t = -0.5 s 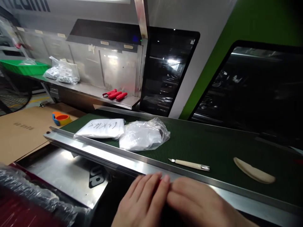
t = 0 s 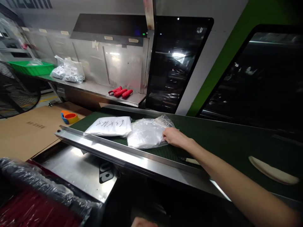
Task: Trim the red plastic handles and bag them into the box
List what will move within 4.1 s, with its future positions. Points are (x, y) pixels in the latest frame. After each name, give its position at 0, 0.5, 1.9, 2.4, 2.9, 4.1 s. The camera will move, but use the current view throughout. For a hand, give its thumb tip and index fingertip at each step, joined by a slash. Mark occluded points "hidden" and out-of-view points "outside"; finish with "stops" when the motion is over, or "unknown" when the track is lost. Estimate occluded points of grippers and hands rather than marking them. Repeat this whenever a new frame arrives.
small clear plastic bag: hidden (159, 143) outside outside outside outside
right hand: (161, 139)/(163, 137) (165, 144)/(166, 147) outside outside unknown

